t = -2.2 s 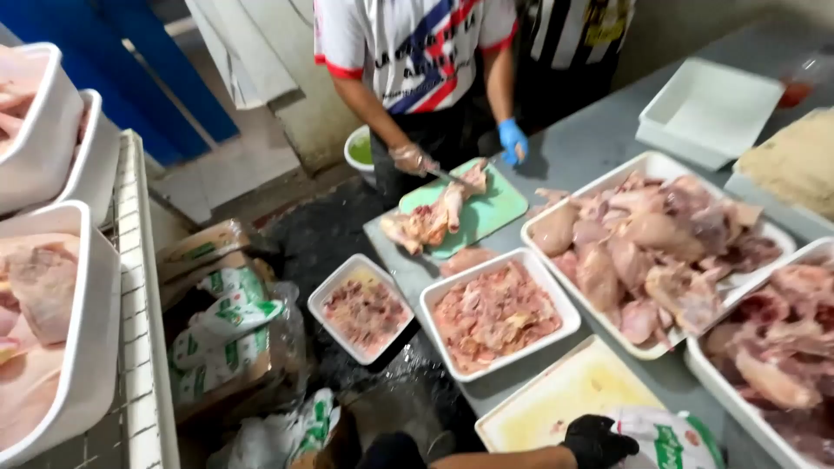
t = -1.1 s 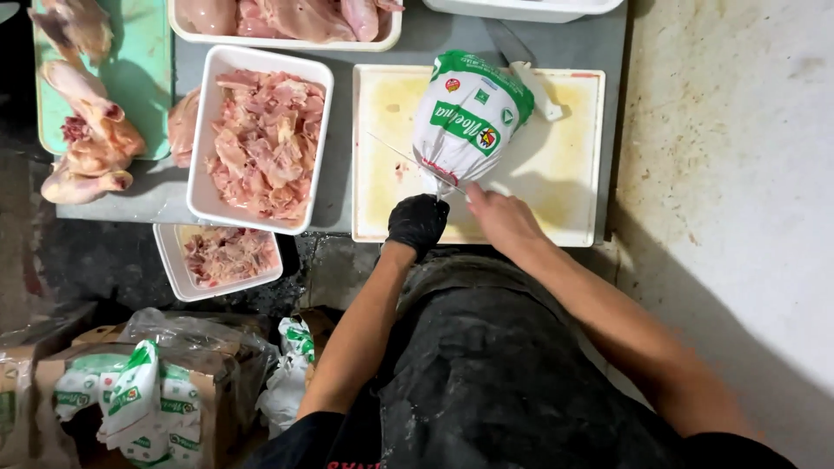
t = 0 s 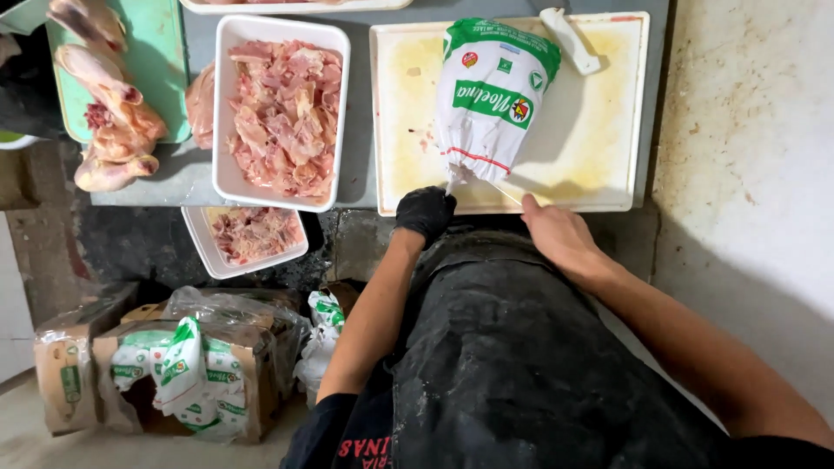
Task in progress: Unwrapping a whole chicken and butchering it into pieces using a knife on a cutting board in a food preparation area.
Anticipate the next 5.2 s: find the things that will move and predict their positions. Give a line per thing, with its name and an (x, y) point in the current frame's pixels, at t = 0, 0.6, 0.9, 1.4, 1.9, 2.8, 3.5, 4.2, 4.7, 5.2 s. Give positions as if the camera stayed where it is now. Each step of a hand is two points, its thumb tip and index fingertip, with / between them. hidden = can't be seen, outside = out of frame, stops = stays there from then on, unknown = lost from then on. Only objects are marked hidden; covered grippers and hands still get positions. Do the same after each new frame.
whole raw chicken: hidden hidden (482, 152) (493, 150) (472, 158) (457, 136) (466, 127) (474, 134) (479, 151) (486, 144)
white and green plastic chicken bag: (493, 98) (501, 105) (530, 84) (562, 87) (517, 102) (512, 105) (493, 72) (471, 93) (483, 112) (488, 148)
long white-handled knife: (502, 191) (551, 234) (562, 223) (531, 187) (563, 185) (629, 164) (625, 178) (576, 166) (565, 175) (573, 179)
left hand: (451, 201)/(442, 200) (467, 181)/(467, 122) (483, 123)/(486, 113) (486, 115)/(490, 109) (446, 129)/(448, 116) (429, 76)/(434, 47) (411, 129)/(409, 115) (436, 174)/(425, 164) (432, 178)/(428, 165) (445, 92)/(441, 78)
right hand: (524, 222)/(528, 218) (577, 272)/(594, 272) (593, 279)/(595, 258) (534, 217)/(528, 209) (559, 207)/(551, 221) (606, 208)/(600, 191) (605, 222)/(603, 205) (571, 221)/(574, 199) (564, 223)/(571, 200) (566, 231)/(578, 201)

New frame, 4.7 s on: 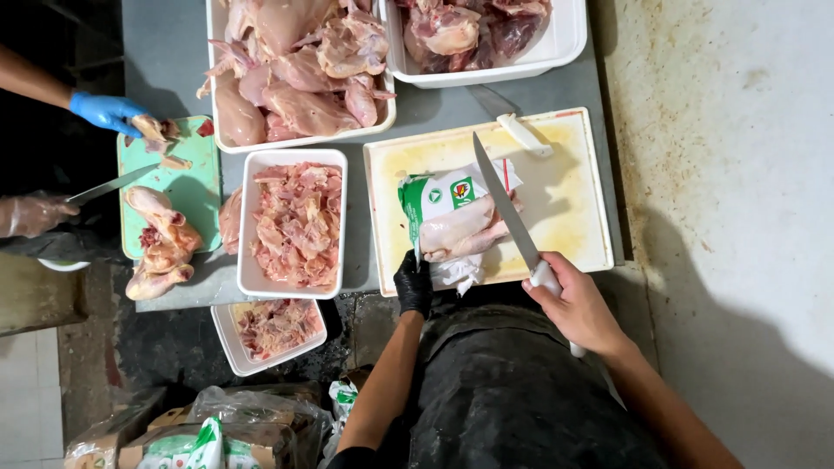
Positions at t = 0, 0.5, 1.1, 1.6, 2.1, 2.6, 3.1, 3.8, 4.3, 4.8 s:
whole raw chicken: (463, 225) (467, 219) (468, 213) (449, 212) (445, 211) (447, 216) (456, 208) (487, 133) stops
white and green plastic chicken bag: (443, 198) (451, 225) (445, 239) (439, 259) (448, 256) (460, 260) (442, 248) (391, 245) (436, 230) outside
long white-handled knife: (521, 238) (529, 241) (542, 238) (546, 239) (529, 238) (531, 235) (532, 226) (529, 230) (516, 225) (472, 237)
left hand: (424, 253)/(419, 243) (425, 182)/(420, 172) (452, 183)/(462, 173) (398, 170)/(395, 175) (391, 193)/(383, 188) (415, 246)/(403, 239) (451, 238)/(445, 237) (382, 273)/(361, 263) (421, 269)/(416, 258) (336, 453)/(329, 461)
right hand: (528, 279)/(532, 259) (531, 286)/(539, 259) (541, 291)/(554, 261) (547, 287)/(550, 267) (534, 291)/(539, 263) (534, 289)/(544, 260) (539, 281)/(549, 250) (534, 270)/(541, 250) (535, 266)/(532, 251) (494, 278)/(494, 259)

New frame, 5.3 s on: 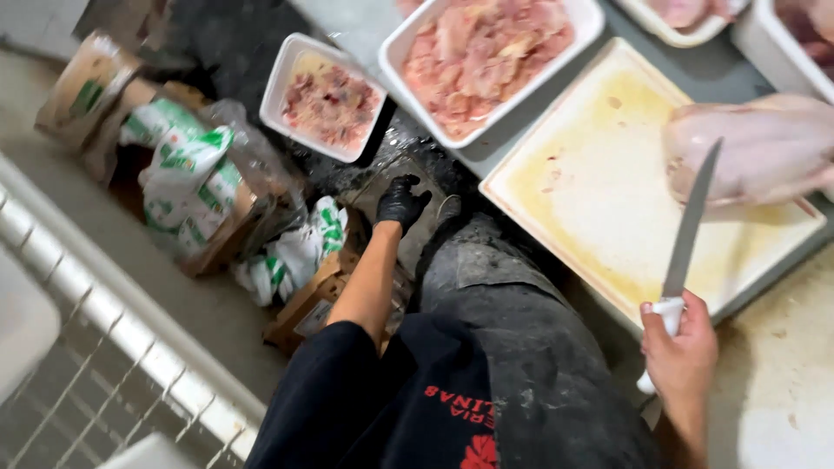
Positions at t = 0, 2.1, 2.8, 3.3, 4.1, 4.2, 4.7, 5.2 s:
whole raw chicken: (749, 154) (614, 213) (597, 220) (606, 227) (638, 214) (642, 216) (658, 210) (663, 208)
long white-handled knife: (682, 261) hidden (774, 197) stops
short white-handled knife: hidden hidden outside (757, 147) outside outside outside (827, 221)
left hand: (429, 194)/(419, 182) (675, 176)/(656, 148) (662, 189)/(653, 158) (665, 194)/(654, 169) (688, 191)/(665, 173) (690, 191)/(668, 172) (687, 189)/(669, 171) (687, 187)/(669, 162)

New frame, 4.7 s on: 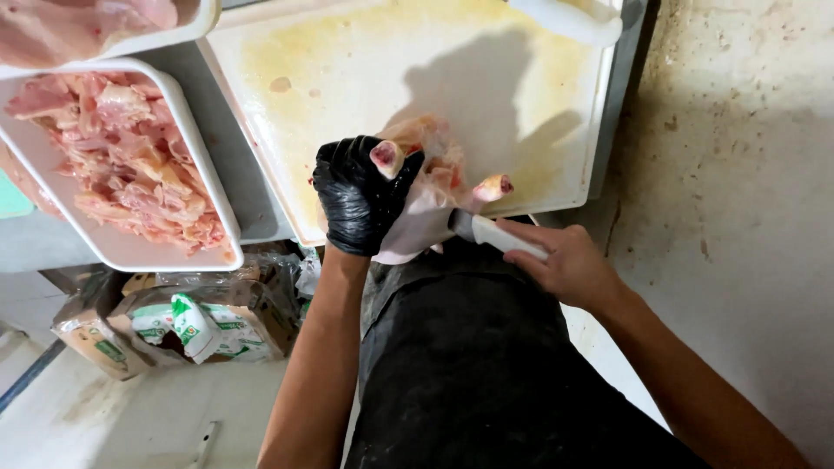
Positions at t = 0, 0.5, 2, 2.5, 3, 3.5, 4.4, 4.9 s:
whole raw chicken: (420, 193) (420, 191) (387, 179) (398, 159) (405, 153) (418, 148) (412, 157) (407, 155)
short white-handled knife: (485, 231) (490, 231) (505, 270) (382, 261) (419, 190) (482, 212) (511, 203) (521, 188)
left hand: (419, 156)/(385, 160) (419, 149)/(376, 150) (402, 233)/(334, 203) (392, 200)/(320, 168) (396, 205)/(324, 145) (366, 175)/(340, 112) (357, 164)/(337, 116) (328, 160)/(337, 123)
right hand: (511, 256)/(502, 224) (519, 245)/(510, 221) (532, 359)/(535, 315) (410, 342)/(425, 363) (412, 227)/(429, 242) (489, 243)/(481, 204) (536, 216)/(535, 197) (541, 198)/(559, 204)

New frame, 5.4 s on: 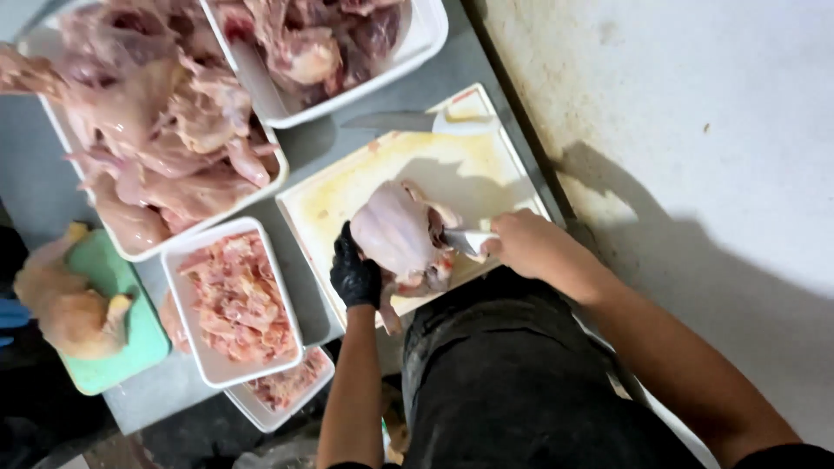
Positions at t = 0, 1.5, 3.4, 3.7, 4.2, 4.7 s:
whole raw chicken: (399, 234) (381, 270) (381, 270) (381, 270) (366, 277) (369, 280)
long white-handled knife: (424, 122) (424, 122) (424, 122) (424, 122) (426, 119) (463, 141)
short white-handled knife: (469, 241) (440, 170) stops
left hand: (366, 261)/(344, 224) (373, 134)/(350, 129) (381, 384)/(370, 381) (364, 328)/(340, 314) (399, 261)/(377, 238) (382, 239)/(372, 259)
right hand: (486, 247)/(496, 242) (516, 230)/(515, 206) (509, 180)/(515, 165) (483, 158)/(482, 134) (481, 143)/(465, 123) (491, 166)/(497, 167)

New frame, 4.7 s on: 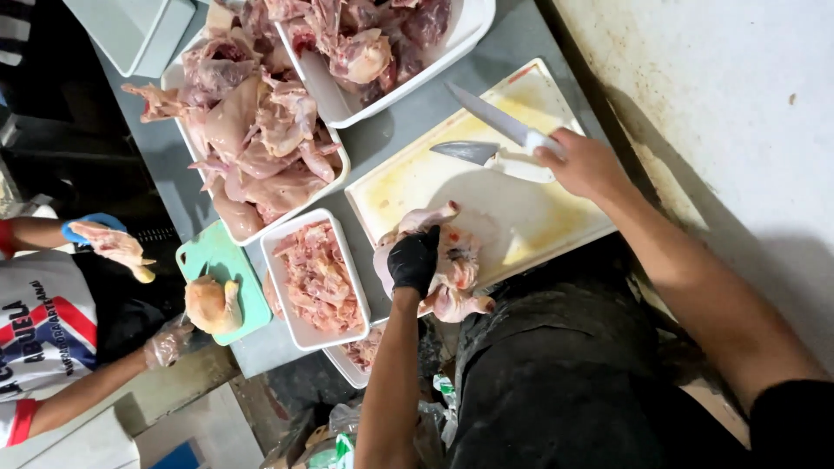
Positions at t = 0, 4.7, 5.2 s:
whole raw chicken: (430, 264) (433, 231) (440, 228)
long white-handled knife: (511, 128) (547, 231) (522, 260)
left hand: (436, 228)/(429, 245) (421, 235)/(418, 229) (439, 226)/(437, 233)
right hand: (539, 153)/(550, 152) (577, 273)/(572, 276) (561, 302)/(566, 288)

